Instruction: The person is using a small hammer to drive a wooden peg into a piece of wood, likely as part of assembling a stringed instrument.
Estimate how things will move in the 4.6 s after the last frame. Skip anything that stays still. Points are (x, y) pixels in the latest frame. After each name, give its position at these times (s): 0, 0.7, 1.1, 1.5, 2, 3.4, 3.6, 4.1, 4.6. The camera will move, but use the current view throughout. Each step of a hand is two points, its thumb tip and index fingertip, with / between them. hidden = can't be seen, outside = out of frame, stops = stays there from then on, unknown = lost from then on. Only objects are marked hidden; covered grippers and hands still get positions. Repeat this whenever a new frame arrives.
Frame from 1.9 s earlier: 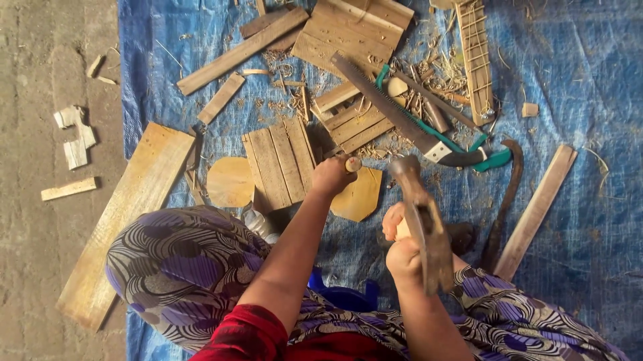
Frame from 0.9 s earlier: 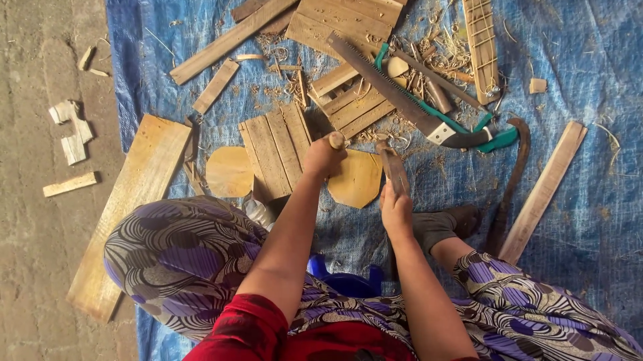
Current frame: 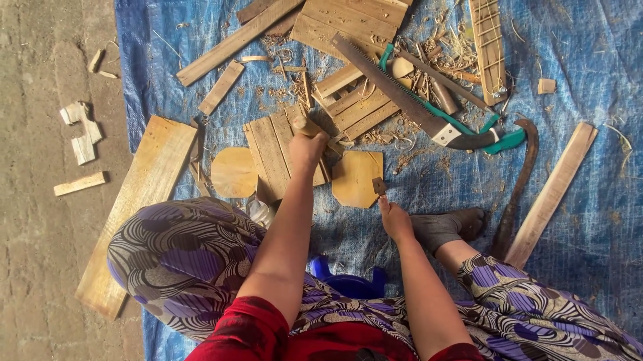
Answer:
claw hammer: (383, 200) (382, 199) (401, 170) (358, 169) (371, 171) (401, 201) (365, 176) (390, 184) (386, 189)
wooden-handled chisel: (316, 133) (333, 142) (339, 150) (336, 147) (343, 149) (342, 149) (342, 147) stops
left hand: (322, 138)/(319, 140) (343, 150)/(334, 147) (352, 158)/(340, 144) (351, 154)/(341, 145) (351, 157)/(342, 142) (351, 159)/(340, 145) (350, 157)/(340, 145) (346, 154)/(332, 147) (347, 158)/(337, 140)
right hand: (384, 197)/(387, 207) (382, 197)/(386, 208) (396, 170)/(386, 206) (365, 186)/(364, 192) (367, 182)/(368, 178) (395, 201)/(373, 209) (369, 183)/(364, 188) (394, 187)/(390, 204) (388, 189)/(388, 206)

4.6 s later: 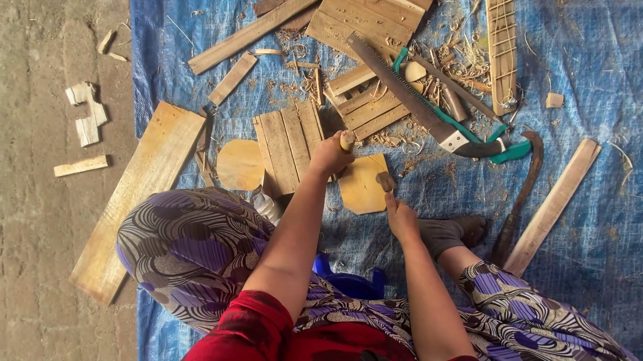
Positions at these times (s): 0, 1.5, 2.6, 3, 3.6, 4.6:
claw hammer: (388, 192) (386, 197) (403, 196) (380, 189) (408, 210) (422, 175)
wooden-handled chisel: (346, 145) (343, 146) (345, 160) (344, 161) (347, 159) (351, 147)
left hand: (352, 159)/(342, 141) (350, 158)/(340, 142) (354, 168)/(342, 154) (353, 169)/(341, 156) (353, 168)/(342, 154) (359, 156)/(351, 141)
right hand: (390, 192)/(389, 209) (388, 197)/(389, 210) (394, 197)/(383, 171) (373, 182)/(375, 186) (405, 217)/(381, 225) (419, 186)/(402, 202)

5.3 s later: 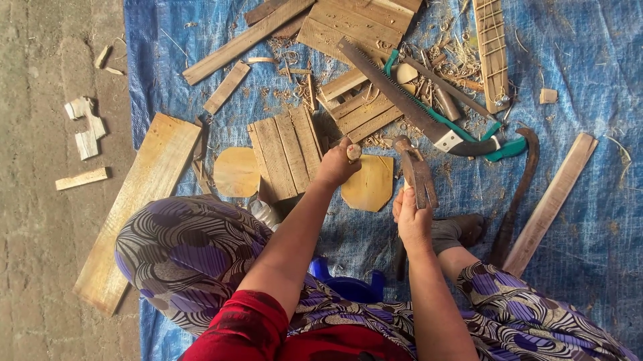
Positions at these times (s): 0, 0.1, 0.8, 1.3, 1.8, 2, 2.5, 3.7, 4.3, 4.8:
claw hammer: (416, 176) (415, 177) (375, 181) (377, 181) (387, 200) (385, 202) (385, 200) (387, 240) stops
wooden-handled chisel: (351, 155) (351, 155) (353, 159) (354, 157) (352, 155) (329, 136) (287, 141) (295, 141) stops
yellow plywood piece with cut corners: (367, 183) (367, 183) (367, 183) (367, 183) (362, 188) (358, 186) (358, 186) (368, 183) (381, 171) (373, 189)
left hand: (359, 162)/(350, 149) (358, 163)/(350, 150) (361, 168)/(351, 152) (361, 166)/(351, 152) (352, 167)/(358, 151) (344, 150)/(336, 143) (281, 141)/(278, 151) (357, 193)/(341, 186) (369, 151)/(367, 156) (381, 150)/(373, 150)
right hand: (412, 186)/(400, 208) (412, 185)/(400, 208) (376, 190)/(377, 214) (375, 193)/(375, 195) (390, 199)/(386, 220) (388, 203)/(386, 215) (385, 208)/(392, 212) (377, 204)/(385, 194) (429, 163)/(436, 153) (421, 169)/(413, 174)

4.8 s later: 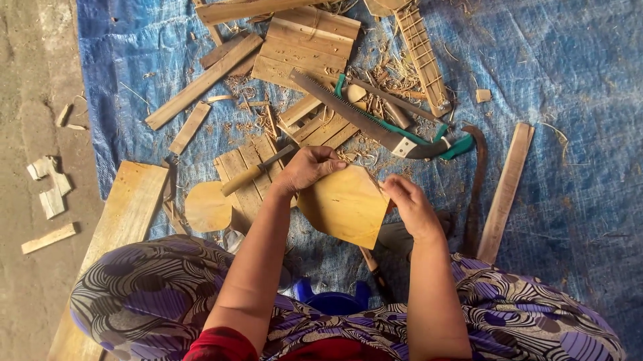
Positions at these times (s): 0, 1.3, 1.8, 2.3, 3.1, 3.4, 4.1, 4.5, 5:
claw hammer: (371, 262) (371, 262) (371, 262) (371, 262) (363, 245) (363, 246) (365, 224) (384, 197) (378, 192)
wooden-handled chisel: (258, 169) (258, 169) (258, 169) (254, 164) (296, 160) (305, 162) (312, 162) (314, 163) (319, 167)
yellow plywood piece with cut corners: (344, 206) (352, 174) (341, 201) stops
left hand: (346, 167)/(340, 168) (320, 156)/(322, 163) (261, 175)/(265, 187) (240, 169)/(237, 174) (317, 168)/(303, 160) (320, 173)/(309, 163) (327, 172)/(317, 162) (328, 172)/(318, 161) (334, 175)/(325, 164)
right hand: (387, 181)/(382, 186) (381, 183)/(378, 188) (355, 209)/(358, 208) (350, 213)/(360, 209) (355, 245)/(366, 243) (360, 263)/(375, 255) (365, 237)/(373, 230) (373, 206)/(376, 223) (379, 203)/(367, 206)

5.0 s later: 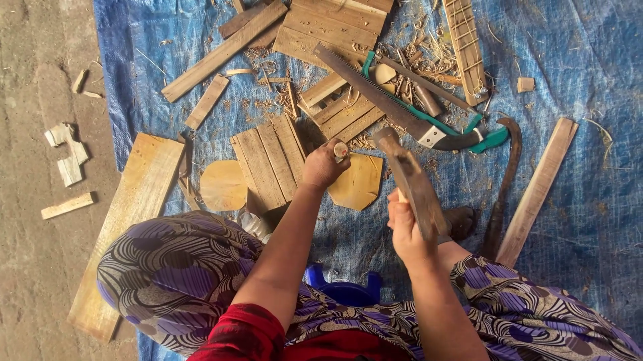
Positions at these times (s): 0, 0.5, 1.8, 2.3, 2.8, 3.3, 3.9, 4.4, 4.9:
claw hammer: (412, 189) (385, 179) (386, 185) (384, 176) (365, 176) (365, 178) (368, 175) stops
right hand: (403, 196)/(387, 196) (377, 191)/(375, 177) (387, 188)/(381, 206) (384, 181)/(378, 200) (366, 184)/(367, 192) (366, 194)/(373, 185) (369, 194)/(371, 188) (370, 191)/(374, 182) (370, 186)/(372, 178)

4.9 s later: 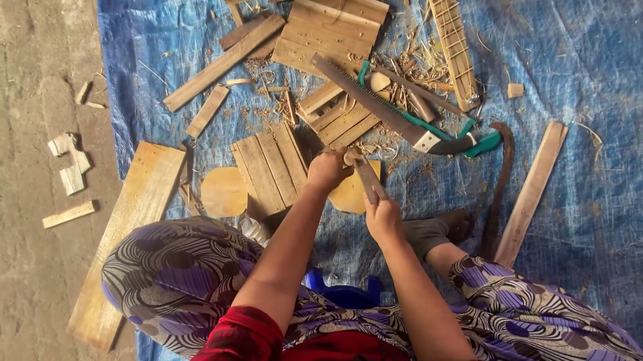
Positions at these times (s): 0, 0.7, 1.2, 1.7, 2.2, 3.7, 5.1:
claw hammer: (369, 180) (378, 183) (378, 178) (383, 196) (381, 199) (407, 205) (376, 172)
wooden-handled chisel: (347, 160) (342, 161) (340, 153) (323, 155) (307, 163) (342, 157) (345, 152)
left hand: (354, 169)/(344, 154) (352, 165)/(341, 155) (350, 164)/(337, 152) (332, 160)/(323, 157) (302, 163)/(295, 161) (351, 164)/(341, 150) (351, 162)/(342, 150)
right hand: (369, 190)/(371, 183) (377, 192)/(373, 193) (377, 193)/(381, 193) (381, 199)/(383, 209) (379, 201)/(383, 209) (387, 206)/(378, 195) (374, 190)/(381, 187)

